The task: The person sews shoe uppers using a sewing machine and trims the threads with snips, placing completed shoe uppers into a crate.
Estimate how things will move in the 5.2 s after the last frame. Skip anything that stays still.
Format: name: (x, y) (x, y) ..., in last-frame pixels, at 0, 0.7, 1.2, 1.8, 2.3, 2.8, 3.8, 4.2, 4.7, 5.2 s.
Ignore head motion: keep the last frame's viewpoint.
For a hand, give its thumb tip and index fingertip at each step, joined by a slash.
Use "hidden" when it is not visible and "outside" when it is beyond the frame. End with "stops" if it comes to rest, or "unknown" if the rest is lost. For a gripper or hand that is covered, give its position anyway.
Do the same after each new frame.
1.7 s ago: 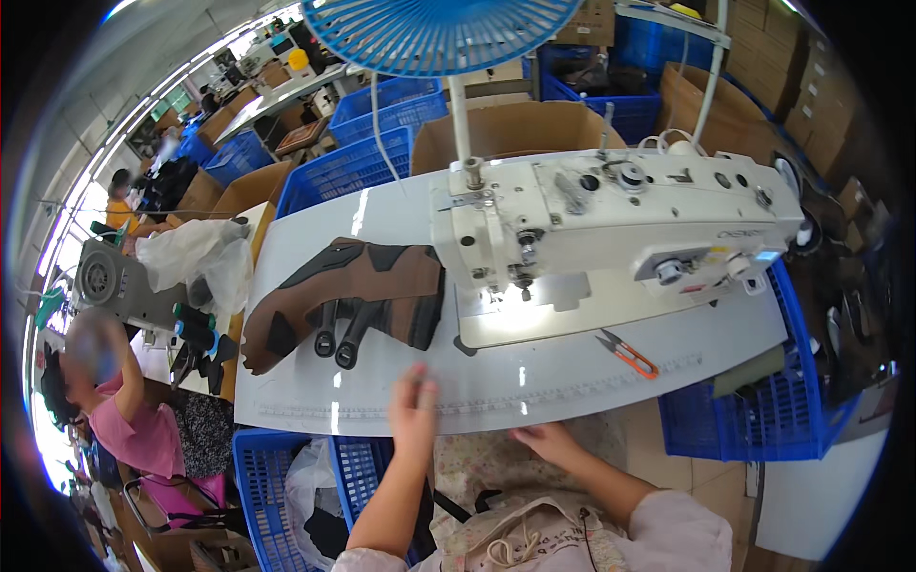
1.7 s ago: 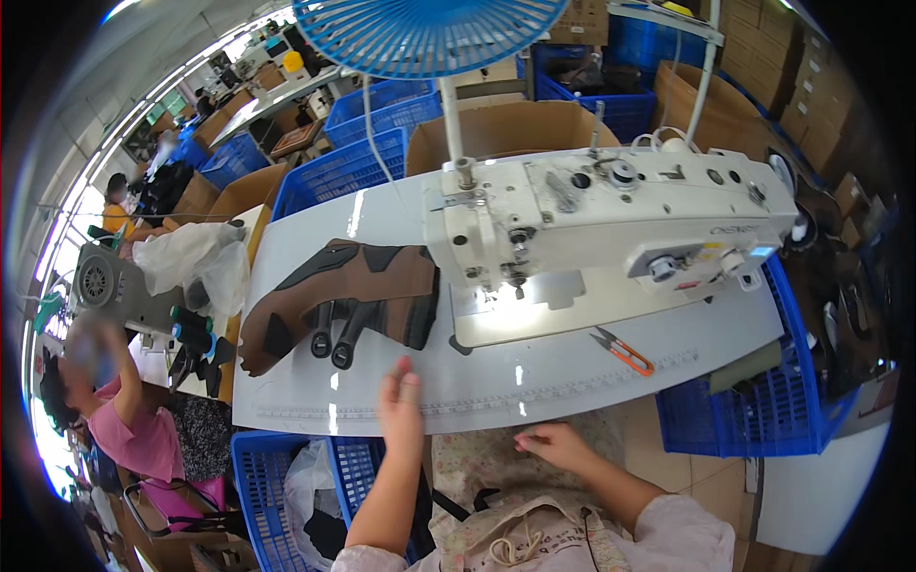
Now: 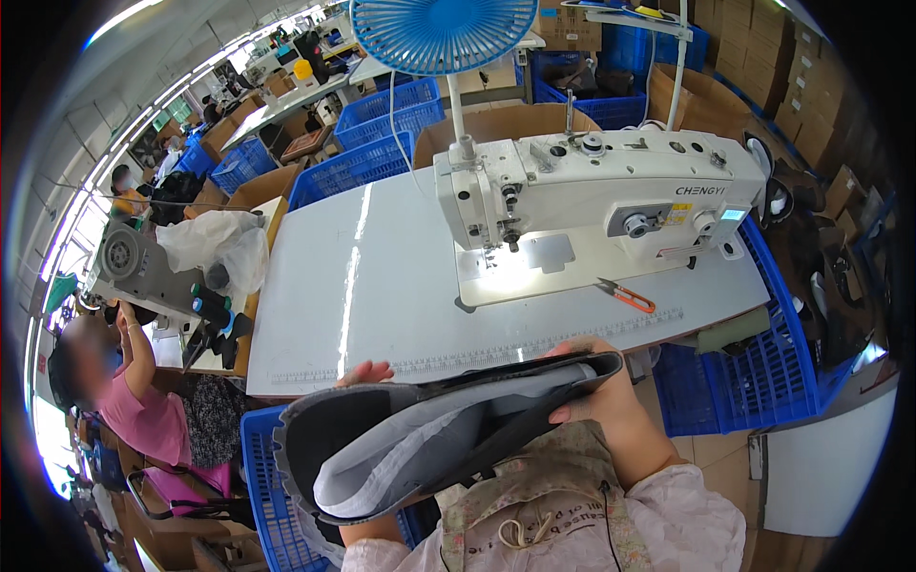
brown and black shoe upper: (437, 436) (446, 436) (486, 450) (489, 433) (487, 414) (511, 348) (509, 355) (514, 357) (519, 373) (519, 368)
left hand: (384, 435)/(399, 394) (407, 347)/(447, 306) (428, 376)/(472, 319) unknown
right hand: (555, 419)/(561, 348) (545, 455)/(541, 375) (607, 390)/(490, 374) (581, 363)/(550, 397) (560, 448)/(567, 375) (554, 349)/(559, 310) unknown

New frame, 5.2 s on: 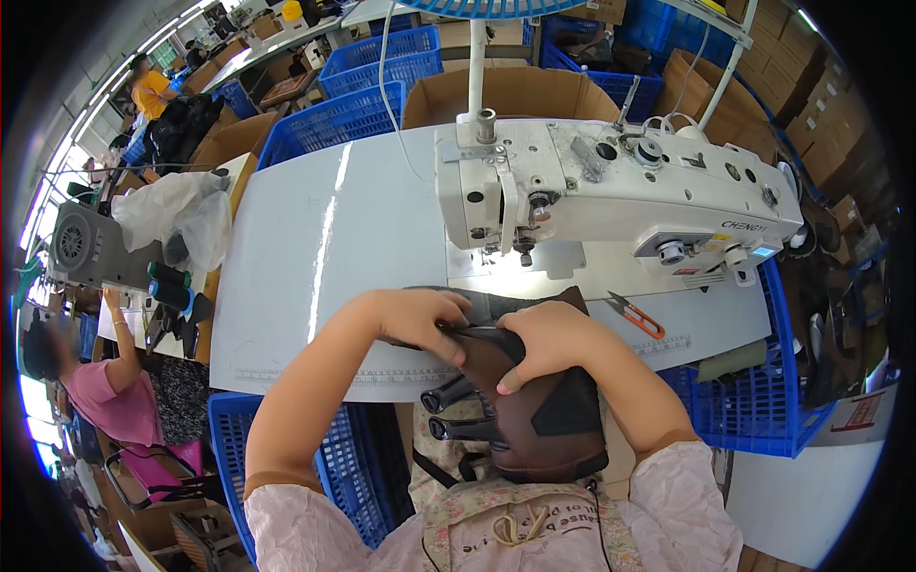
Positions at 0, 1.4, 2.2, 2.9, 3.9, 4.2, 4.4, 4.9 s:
brown and black shoe upper: (512, 383) (515, 351) (510, 340) (510, 343) (508, 349) stops
left hand: (455, 349)/(468, 323) (466, 273)/(451, 253) (470, 249)/(477, 221) (461, 246)/(463, 221) (455, 262)/(458, 230) (456, 266)/(459, 231) (458, 267)/(461, 228) (455, 263)/(465, 221)
right hand: (508, 390)/(518, 335) (510, 346)/(525, 296) (513, 336)/(514, 285) (517, 338)/(521, 289) (511, 337)/(519, 293) (510, 339)/(519, 291) (508, 337)/(511, 283) (509, 338)/(522, 290)

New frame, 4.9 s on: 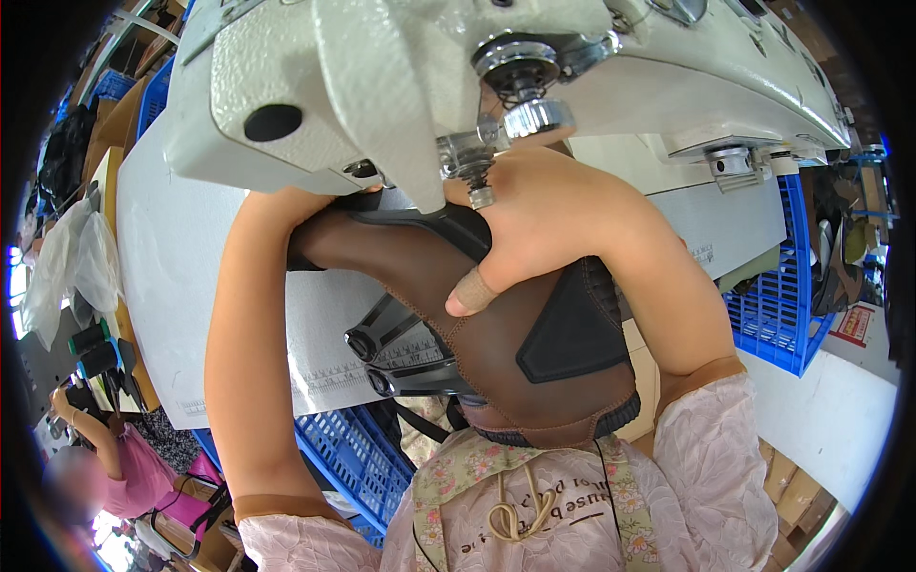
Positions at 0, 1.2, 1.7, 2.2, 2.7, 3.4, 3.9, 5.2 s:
brown and black shoe upper: (469, 306) (495, 315) (493, 312) (482, 296) (480, 291) (482, 288) (477, 289) (451, 424)
left hand: (369, 182)/(369, 118) (358, 263)/(417, 227) (349, 251)/(412, 217) (340, 233)/(391, 198) (344, 229)/(385, 197) (346, 229)/(393, 188) (343, 231)/(394, 190) (400, 447)/(445, 430)
right hand: (473, 308)/(478, 213) (478, 314)/(463, 215) (470, 301)/(485, 215) (457, 280)/(490, 205) (453, 269)/(448, 194) (455, 266)/(458, 184) (445, 271)/(470, 185) (627, 215)/(621, 218)

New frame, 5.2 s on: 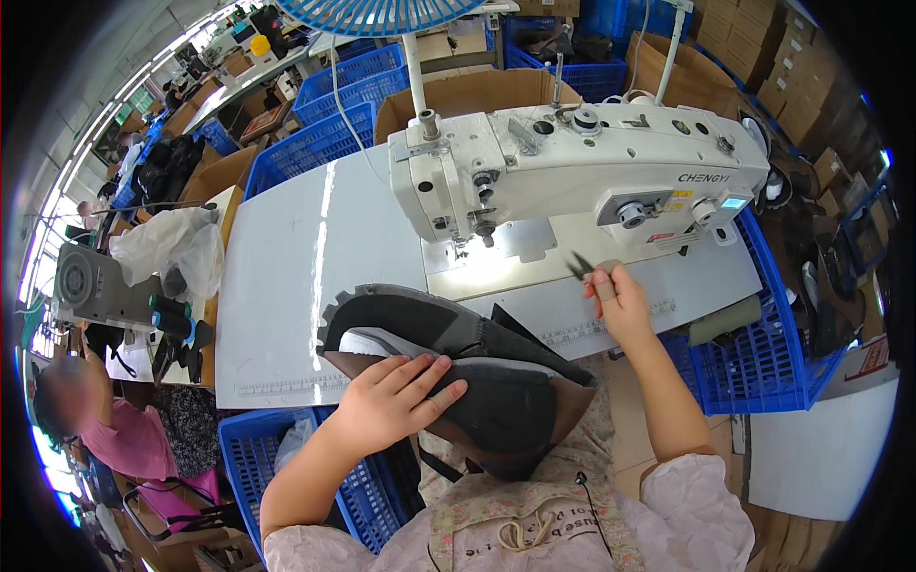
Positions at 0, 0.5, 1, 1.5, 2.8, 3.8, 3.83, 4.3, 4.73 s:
brown and black shoe upper: (465, 383) (469, 388) (407, 376) (319, 153) hidden hidden hidden hidden hidden
orange thread snips: (590, 275) (539, 319) (559, 275) (577, 280) (588, 271) stops
brown and black shoe upper: hidden hidden hidden hidden (788, 178) (759, 446) (751, 455) (639, 484) (595, 433)
left hand: (426, 400)/(461, 382) (433, 407)/(466, 397) (349, 406)/(371, 379) (282, 208)/(266, 189) (411, 286)/(399, 266) (652, 448)/(684, 385) (635, 465)/(671, 401) (543, 484)/(575, 437) (496, 406)/(506, 402)
right hand: (594, 275)/(594, 281) (525, 338)/(511, 313) (547, 292)/(545, 268) (569, 288)/(574, 271) (811, 195)/(810, 200) (852, 399)/(841, 380) (844, 407)/(832, 387) (747, 421)/(729, 391) (649, 503)/(666, 451)

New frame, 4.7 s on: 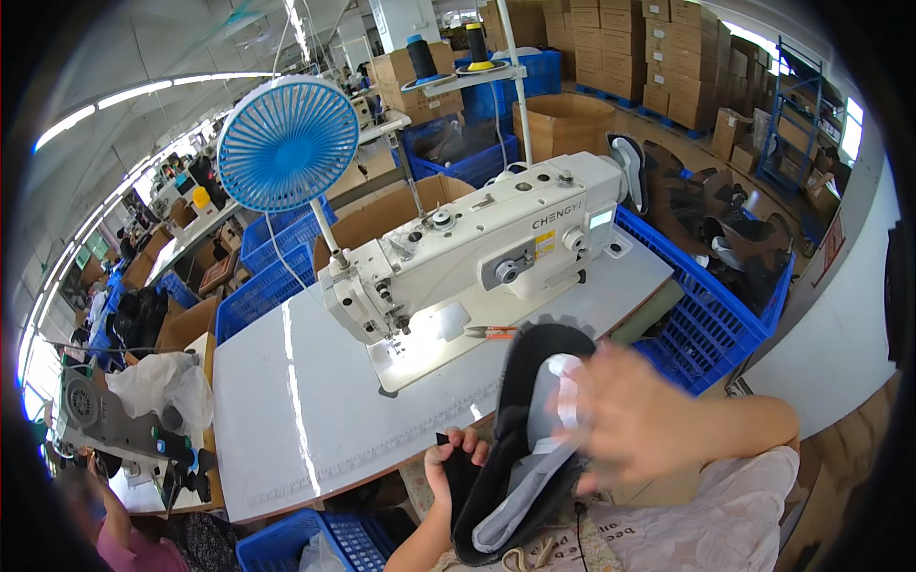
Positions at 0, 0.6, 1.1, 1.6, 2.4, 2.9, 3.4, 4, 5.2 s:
brown and black shoe upper: (522, 436) (508, 423) (474, 442) (410, 433) (408, 432) (408, 421) (408, 425) (407, 426) (410, 414)
left hand: (447, 447)/(456, 444) (429, 464)/(429, 453) (441, 507)/(413, 451) (354, 406)/(364, 401) (357, 408)/(338, 404) (420, 421)/(396, 384) (422, 420)/(397, 391) (420, 421)/(396, 389) (418, 391)/(388, 381)
right hand: (587, 468)/(569, 419) (527, 467)/(535, 441) (483, 451)/(495, 425) (422, 406)/(424, 377) (443, 405)/(420, 393) (445, 390)/(426, 379) (453, 390)/(429, 375) (451, 392)/(430, 376) (450, 358)/(440, 352)

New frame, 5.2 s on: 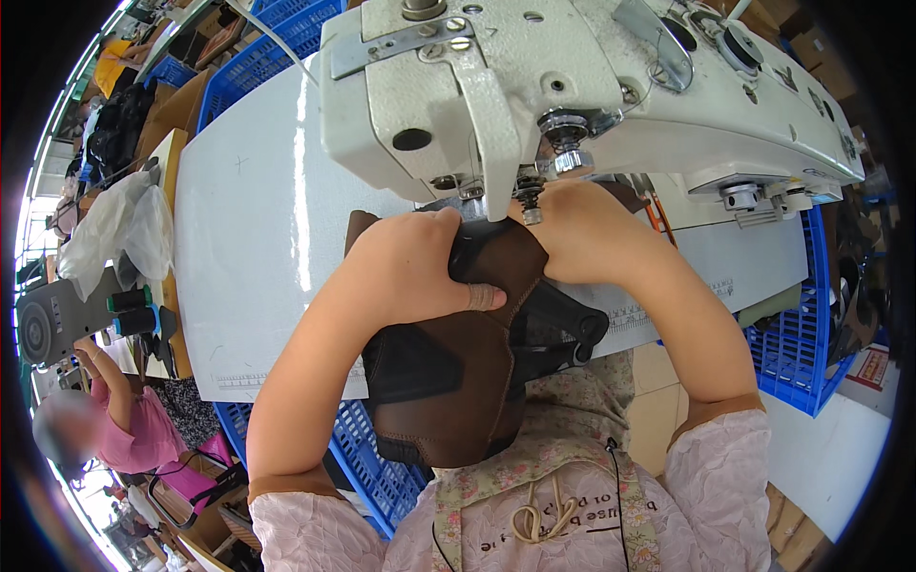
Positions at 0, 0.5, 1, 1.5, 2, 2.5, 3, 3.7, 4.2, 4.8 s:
brown and black shoe upper: (465, 329) (465, 329) (466, 329) (468, 327) (464, 342) (476, 351) (483, 349) (489, 361) (479, 401) (479, 401)
left hand: (493, 301)/(438, 254) (482, 301)/(447, 252) (487, 304)/(447, 249) (489, 303)/(451, 248) (488, 305)/(450, 259) (439, 186)/(437, 178) (443, 193)/(437, 169) (444, 189)/(433, 168) (473, 170)/(472, 144) (462, 169)/(461, 154)
right hand: (553, 243)/(541, 226) (555, 247)/(539, 228) (555, 246)/(539, 226) (556, 245)/(539, 228) (550, 269)/(521, 244) (544, 298)/(528, 280) (537, 293)/(524, 277) (543, 283)/(507, 238) (516, 207)/(525, 175) (492, 215)/(512, 225)

